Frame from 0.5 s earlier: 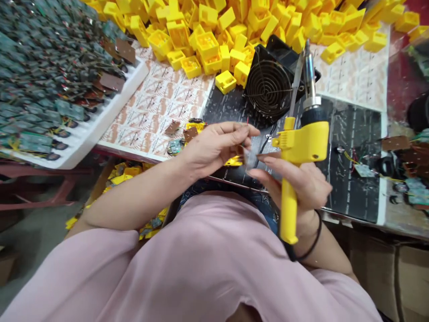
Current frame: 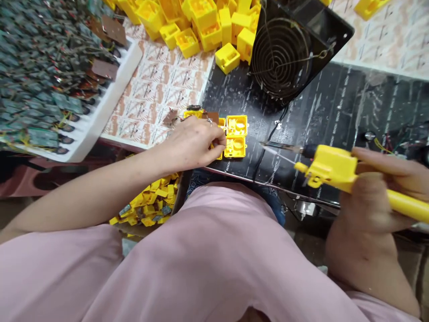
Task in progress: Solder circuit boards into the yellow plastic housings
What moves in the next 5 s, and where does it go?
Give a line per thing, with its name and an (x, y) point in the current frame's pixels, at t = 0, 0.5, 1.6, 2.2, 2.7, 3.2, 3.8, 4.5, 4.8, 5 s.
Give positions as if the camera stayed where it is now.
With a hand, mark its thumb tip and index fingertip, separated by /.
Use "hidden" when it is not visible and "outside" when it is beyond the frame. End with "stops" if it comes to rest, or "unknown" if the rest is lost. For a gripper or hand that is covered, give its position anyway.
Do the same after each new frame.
yellow soldering gun: (294, 158) (280, 172) (297, 161) (291, 165) (272, 167) (273, 166) (274, 165) (284, 163) stops

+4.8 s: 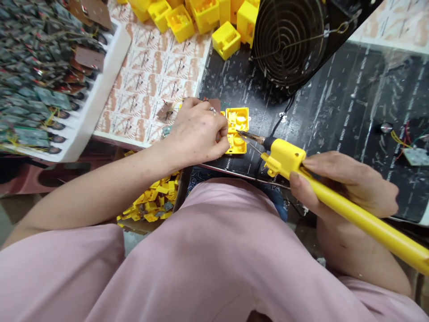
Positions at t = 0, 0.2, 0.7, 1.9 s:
yellow soldering gun: (288, 160) (287, 160) (271, 165) hidden
right hand: (284, 171)/(296, 163) (280, 171)/(296, 155) (267, 177)/(280, 189) unknown

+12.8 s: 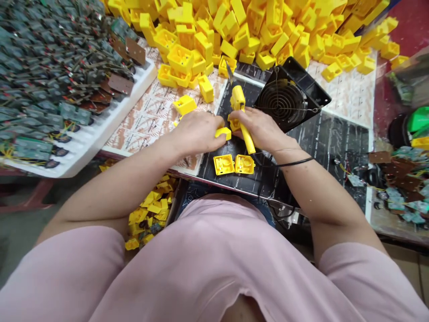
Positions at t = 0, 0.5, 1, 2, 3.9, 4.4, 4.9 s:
yellow soldering gun: (238, 102) (255, 112) (263, 112) (248, 87) (168, 49) (217, 90) (222, 84)
yellow plastic housing: (223, 133) (222, 131) (208, 151) stops
yellow plastic housing: (235, 123) (248, 137) (246, 146) (246, 152) stops
yellow plastic housing: hidden hidden hidden (201, 121) (203, 157) (191, 160) (191, 160)
yellow plastic housing: (185, 106) (185, 106) (185, 106) (185, 106) hidden (188, 105) (193, 113)
yellow plastic housing: (206, 88) (206, 88) (206, 88) (230, 116) (219, 135) stops
yellow plastic housing: hidden hidden hidden hidden (166, 78) (217, 114) (219, 113)
left hand: (220, 133)/(218, 128) (222, 127)/(213, 121) (205, 129)/(210, 125) (200, 130)/(201, 116) (212, 174)/(213, 157) (176, 118)/(179, 110) (190, 121)/(197, 101)
right hand: (235, 130)/(228, 119) (244, 143)/(240, 130) (248, 145)/(242, 136) (229, 121)/(229, 110) (180, 86)/(169, 78) (210, 122)/(210, 107) (212, 117)/(213, 104)

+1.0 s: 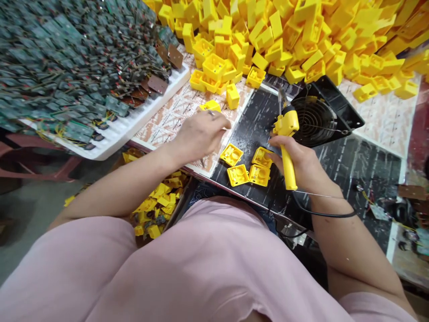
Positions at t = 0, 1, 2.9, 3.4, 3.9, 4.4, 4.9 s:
yellow soldering gun: (287, 127) (275, 100) (205, 58) (243, 100) (249, 95) (238, 88) (227, 92)
yellow plastic housing: hidden (222, 127) (219, 161) (207, 162) stops
yellow plastic housing: (210, 107) (210, 107) hidden (213, 111) (216, 118) (214, 133) (209, 135)
yellow plastic housing: (233, 96) (252, 126) (240, 144) stops
yellow plastic housing: hidden hidden (198, 84) (239, 122) (241, 121) (232, 119) (226, 127)
left hand: (226, 135)/(230, 131) (220, 135)/(223, 121) (225, 179)/(228, 162) (200, 121)/(203, 114) (212, 125)/(222, 107) (213, 139)/(212, 123) (207, 143)/(209, 131)
right hand: (265, 157)/(261, 147) (250, 130)/(251, 119) (208, 92)/(200, 83) (231, 129)/(233, 114) (233, 125)/(236, 112) (231, 123)/(228, 109) (224, 125)/(216, 114)

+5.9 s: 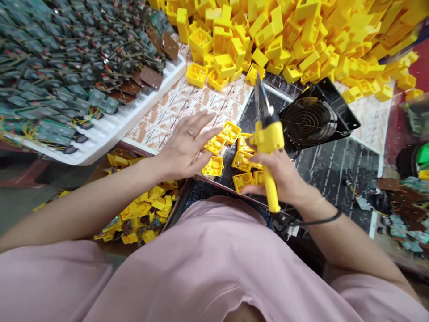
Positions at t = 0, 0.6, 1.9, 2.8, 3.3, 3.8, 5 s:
yellow soldering gun: (268, 140) (269, 126) (301, 154) (315, 143) (317, 150) (314, 152) (278, 158)
small green circuit board with wires: hidden hidden (180, 21) (268, 154) (265, 162) (264, 162) (245, 183)
yellow plastic housing: (214, 144) hidden (237, 152) (237, 152) hidden hidden hidden
left hand: (212, 152)/(222, 129) (249, 133)/(248, 121) (174, 17)/(169, 17) (242, 153)/(232, 143) (244, 164)/(255, 160) (246, 165)/(241, 162) (247, 184)/(239, 179)
right hand: (235, 191)/(238, 162) (250, 157)/(253, 137) (277, 169)/(272, 157) (274, 159)/(282, 156) (273, 166)/(285, 166) (273, 167)/(285, 165) (251, 173)/(257, 163)

